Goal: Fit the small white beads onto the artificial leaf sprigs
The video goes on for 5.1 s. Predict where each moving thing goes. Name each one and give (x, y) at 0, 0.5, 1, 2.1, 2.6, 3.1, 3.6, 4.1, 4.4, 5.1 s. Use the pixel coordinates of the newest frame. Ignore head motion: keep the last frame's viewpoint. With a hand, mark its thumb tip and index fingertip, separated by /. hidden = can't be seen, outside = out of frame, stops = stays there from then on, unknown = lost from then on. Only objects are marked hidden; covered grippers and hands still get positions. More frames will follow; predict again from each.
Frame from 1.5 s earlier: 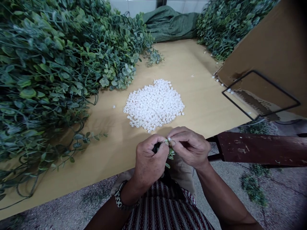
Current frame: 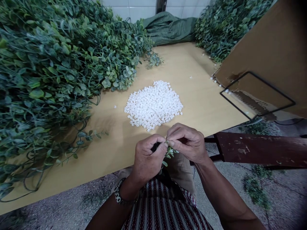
green artificial leaf sprig: (169, 152) (168, 171) hidden hidden hidden hidden hidden hidden hidden hidden
green artificial leaf sprig: (89, 135) (89, 135) (89, 135) (116, 153) (121, 142) (129, 143) (131, 146) (134, 154) (134, 150) (136, 151)
left hand: (167, 141)/(168, 150) (177, 168)/(175, 172) unknown
right hand: (168, 143)/(169, 146) (196, 126)/(189, 129) (148, 137)/(143, 139) (126, 147)/(120, 149) (120, 155)/(110, 112) (130, 170)/(115, 139) (128, 157)/(121, 144) (124, 165)/(119, 160) (139, 163)/(138, 147) (144, 159)/(133, 150)

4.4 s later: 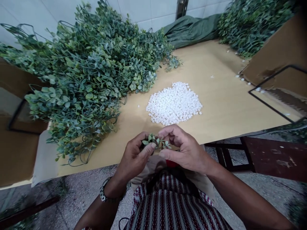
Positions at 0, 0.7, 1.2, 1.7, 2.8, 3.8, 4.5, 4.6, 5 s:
green artificial leaf sprig: (154, 142) (156, 142) (142, 133) (150, 130) (166, 131) (168, 133) stops
left hand: (156, 143)/(155, 146) (166, 144)/(164, 143) (150, 132)/(145, 136) (158, 129)/(154, 132) (175, 132)/(169, 134) stops
right hand: (159, 151)/(158, 138) (163, 147)/(155, 138) (176, 125)/(171, 127) (170, 130)/(169, 131) (178, 129)/(178, 132) (177, 131)/(177, 131) stops

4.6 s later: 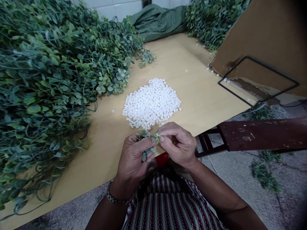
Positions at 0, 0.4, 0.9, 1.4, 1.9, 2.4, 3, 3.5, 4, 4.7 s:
green artificial leaf sprig: (149, 140) (151, 140) (150, 141) (149, 140) (148, 140) (148, 139) (156, 141) (157, 136) (156, 135) (155, 135)
left hand: (157, 139)/(151, 142) (158, 142)/(152, 142) (157, 143)/(152, 143) (157, 141)/(152, 143) (156, 141)/(152, 142) (155, 140)/(152, 139) (164, 142)/(159, 144) (165, 140)/(161, 140) (163, 135)/(158, 137) (165, 134)/(159, 136)
right hand: (160, 136)/(158, 139) (161, 138)/(158, 142) (160, 139)/(157, 141) (160, 137)/(158, 140) (159, 138)/(158, 141) (160, 139)/(155, 141) (166, 138)/(164, 139) (168, 134)/(164, 136) (165, 133)/(163, 135) (165, 135)/(164, 133)

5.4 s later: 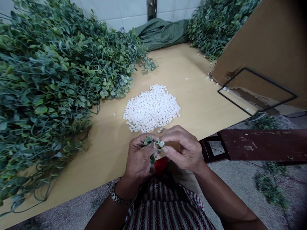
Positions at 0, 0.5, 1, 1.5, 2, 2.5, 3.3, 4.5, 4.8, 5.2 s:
green artificial leaf sprig: (154, 146) (154, 144) (153, 140) (149, 141) (150, 140) (153, 138) (157, 139) stops
small white bead: (162, 144) (163, 143) (162, 136) (170, 133) (172, 131) (172, 130) (167, 136) hidden hidden hidden
left hand: (166, 144)/(158, 142) (167, 144)/(160, 143) (163, 140)/(157, 143) (159, 139)/(155, 141) (160, 139)/(155, 140) (162, 138)/(158, 140) (164, 143)/(159, 145) stops
right hand: (162, 147)/(161, 144) (164, 144)/(163, 145) (164, 138)/(162, 138) (173, 132)/(172, 135) (178, 131)/(175, 134) (176, 130)/(175, 134) (166, 137)/(168, 138) (166, 137)/(166, 139) (167, 139)/(165, 139) (167, 139)/(164, 140)

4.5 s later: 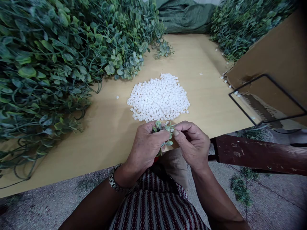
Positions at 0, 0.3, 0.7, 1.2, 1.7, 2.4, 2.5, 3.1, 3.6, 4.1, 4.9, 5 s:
green artificial leaf sprig: (164, 132) (164, 132) (164, 131) (165, 132) (166, 132) (166, 133) (166, 133) (166, 133) (167, 134) (163, 136) (155, 132) (157, 134)
small white bead: hidden hidden hidden hidden hidden hidden hidden hidden (177, 138) (173, 147) (166, 137) (167, 140)
left hand: (172, 135)/(169, 135) (170, 135)/(167, 134) (172, 134)/(167, 135) (173, 133)/(169, 135) (173, 133)/(170, 135) (169, 138)/(167, 139) (170, 137)/(168, 138) (170, 135)/(168, 135) (176, 138)/(171, 133) (171, 132)/(167, 137) (160, 125)/(159, 130) (161, 127)/(161, 131)
right hand: (173, 131)/(173, 133) (174, 133)/(173, 133) (174, 134)/(172, 134) (174, 135)/(172, 136) (175, 135)/(172, 136) (176, 134)/(173, 136) (175, 134)/(173, 136) (173, 136)/(171, 139) (178, 134)/(177, 132) (181, 125)/(177, 125) (173, 123)/(172, 127) (175, 123)/(176, 127)

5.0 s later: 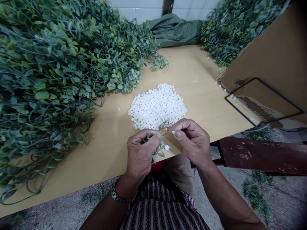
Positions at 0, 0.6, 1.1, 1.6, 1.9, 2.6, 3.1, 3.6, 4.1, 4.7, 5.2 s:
green artificial leaf sprig: (157, 142) (163, 148) (164, 147) (166, 151) (166, 152) (166, 153) (165, 154) (165, 154) (166, 154) (168, 154) (173, 159)
small white bead: (167, 148) (173, 154) (175, 151) (183, 169) (182, 169) (183, 170) (182, 172) (181, 172) (181, 173) (181, 179) (190, 179)
small white bead: (173, 132) (171, 138) (170, 136) (171, 136) (170, 136) (171, 136) (170, 137) (169, 138) (169, 138) (175, 136) hidden
left hand: (160, 135)/(160, 139) (164, 142)/(168, 147) (163, 142)/(166, 147) (165, 140)/(169, 145) (165, 140)/(170, 145) (163, 141)/(167, 145) (162, 141)/(167, 147) (162, 142)/(166, 147) (161, 143)/(167, 147) (168, 142)/(168, 139) (173, 146)/(170, 142)
right hand: (173, 131)/(174, 134) (171, 137)/(175, 142) (170, 136)/(173, 139) (172, 137)/(173, 139) (171, 138)/(172, 140) (173, 137)/(174, 140) (171, 139)/(172, 141) (169, 141)/(169, 141) (171, 141)/(169, 143) (179, 138)/(179, 132) (173, 141)/(166, 142)

